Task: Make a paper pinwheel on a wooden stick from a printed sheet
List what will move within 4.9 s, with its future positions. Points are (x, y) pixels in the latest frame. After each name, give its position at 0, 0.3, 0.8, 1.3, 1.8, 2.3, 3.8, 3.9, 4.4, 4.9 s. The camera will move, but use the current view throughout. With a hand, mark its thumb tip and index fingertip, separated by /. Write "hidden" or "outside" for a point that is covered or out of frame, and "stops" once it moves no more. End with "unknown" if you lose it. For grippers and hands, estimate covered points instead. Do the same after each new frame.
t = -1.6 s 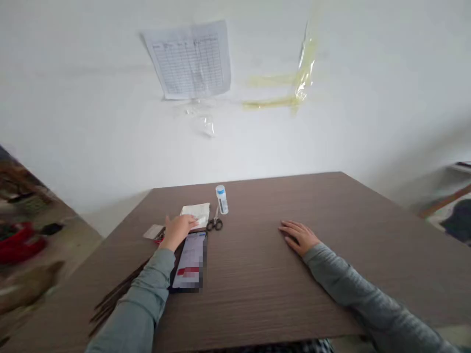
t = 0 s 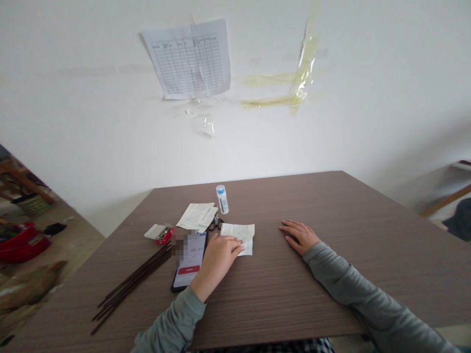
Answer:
square printed paper sheet: (238, 238) (243, 239) (248, 238) (251, 236) (254, 236) (253, 236) (257, 240) (257, 240) (256, 237) (256, 234)
left hand: (239, 246)/(244, 246) (241, 247)/(246, 242) (246, 248)/(253, 236) (247, 246)/(245, 230) (246, 245)/(239, 227) (248, 248)/(250, 232) (250, 254)/(252, 242) (249, 253)/(252, 242) (246, 245)/(251, 241) (241, 242)/(244, 246)
right hand: (284, 237)/(275, 229) (285, 237)/(276, 229) (261, 254)/(251, 235) (260, 249)/(251, 228) (262, 250)/(258, 224) (263, 251)/(251, 232) (268, 250)/(263, 238) (268, 250)/(263, 238) (266, 242)/(264, 242) (270, 233)/(268, 237)

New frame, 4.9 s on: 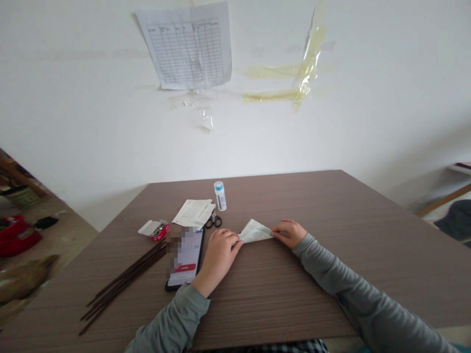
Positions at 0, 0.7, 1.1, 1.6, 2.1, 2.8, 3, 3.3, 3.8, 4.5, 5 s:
left hand: (239, 241)/(242, 246) (236, 239)/(243, 237) (236, 241)/(243, 238) (235, 239)/(243, 237) (236, 238)/(244, 236) (243, 234)/(246, 236) (247, 233)/(255, 227) (248, 233)/(257, 227) (249, 232)/(256, 226) (249, 235)/(257, 227) (254, 239)/(257, 229)

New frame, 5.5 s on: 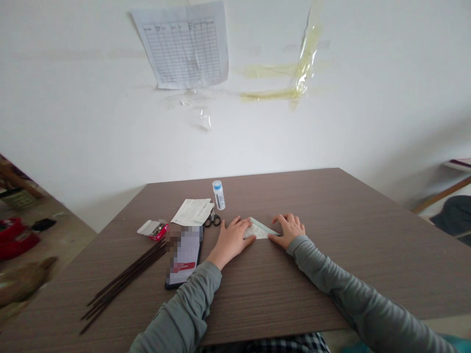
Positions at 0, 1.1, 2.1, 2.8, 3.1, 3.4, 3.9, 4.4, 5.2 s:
left hand: (252, 236)/(255, 226) (251, 237)/(255, 225) (249, 236)/(251, 225) (233, 237)/(239, 226) (227, 238)/(235, 227) (224, 238)/(233, 227) (221, 234)/(229, 222) (242, 240)/(248, 226) (245, 240)/(247, 226)
right hand: (271, 235)/(271, 224) (280, 233)/(271, 224) (261, 233)/(253, 225) (260, 233)/(253, 225) (261, 233)/(253, 225) (260, 233)/(253, 225) (261, 234)/(254, 225) (261, 235)/(254, 227) (262, 239)/(258, 221)

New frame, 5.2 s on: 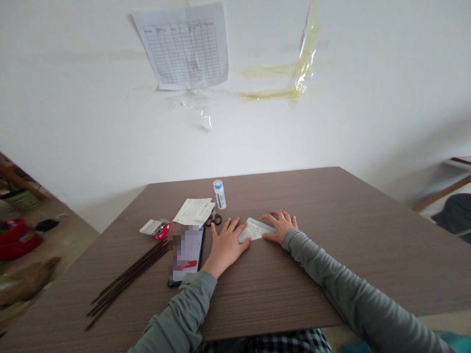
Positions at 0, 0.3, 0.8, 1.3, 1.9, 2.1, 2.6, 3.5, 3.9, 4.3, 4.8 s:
left hand: (246, 239)/(248, 225) (246, 239)/(248, 225) (245, 239)/(248, 225) (243, 239)/(248, 224) (248, 238)/(249, 227) (249, 237)/(249, 226) (239, 239)/(244, 224) (222, 242)/(234, 236) (222, 242)/(234, 235) (229, 239)/(236, 233) (230, 240)/(237, 236)
right hand: (263, 237)/(258, 220) (267, 237)/(262, 219) (277, 234)/(266, 218) (283, 228)/(269, 216) (260, 234)/(255, 224) (257, 236)/(255, 225) (260, 234)/(255, 223) (274, 232)/(263, 228) (272, 233)/(262, 228) (268, 232)/(262, 225) (265, 233)/(262, 226)

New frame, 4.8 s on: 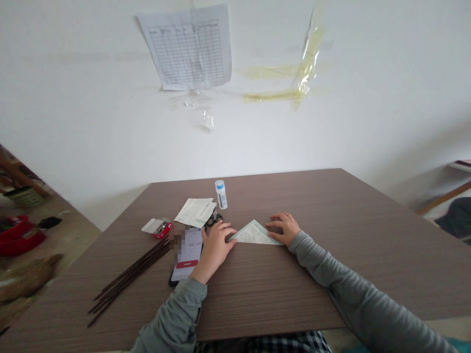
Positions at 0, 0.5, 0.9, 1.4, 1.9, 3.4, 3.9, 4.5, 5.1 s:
square printed paper sheet: (255, 233) (254, 232) (254, 230) (254, 231) (256, 235) (257, 236) (259, 247) (257, 242) (255, 240)
left hand: (231, 240)/(238, 236) (233, 240)/(239, 240) (235, 241)/(240, 236) (235, 239)/(241, 234) (235, 238)/(241, 234) (241, 237)/(244, 243) (243, 248)/(243, 241) (238, 240)/(247, 233) (246, 246)/(248, 231)
right hand: (266, 234)/(263, 226) (263, 235)/(261, 227) (264, 233)/(259, 225) (265, 232)/(261, 229) (265, 234)/(265, 234) (263, 234)/(270, 237) (262, 241)/(267, 241) (263, 244)/(258, 234) (268, 246)/(258, 233)

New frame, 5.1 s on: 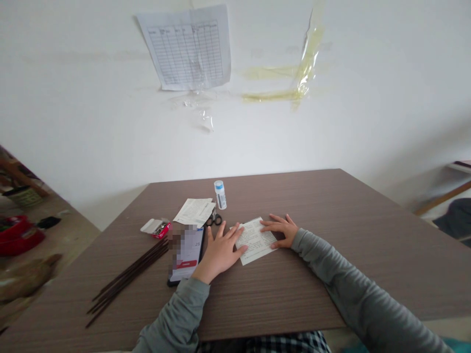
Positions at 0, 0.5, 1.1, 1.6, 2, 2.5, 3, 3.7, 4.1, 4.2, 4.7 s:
square printed paper sheet: (254, 240) (253, 236) (251, 236) (252, 236) (253, 237) (252, 236) (252, 235) (254, 229) stops
left hand: (244, 246)/(247, 231) (241, 243)/(244, 230) (251, 250)/(249, 233) (247, 250)/(249, 233) (248, 251)/(249, 234) (246, 249)/(249, 236) (244, 245)/(250, 236) (239, 233)/(244, 234) (240, 236)/(243, 245) (239, 236)/(243, 242) (239, 235)/(247, 237)
right hand: (267, 246)/(257, 233) (267, 251)/(259, 233) (265, 241)/(259, 235) (265, 251)/(256, 237) (264, 251)/(256, 239) (262, 254)/(255, 239) (262, 245)/(257, 242) (265, 227)/(265, 231) (267, 227)/(266, 231) (268, 227)/(266, 232) (265, 232)/(262, 231)

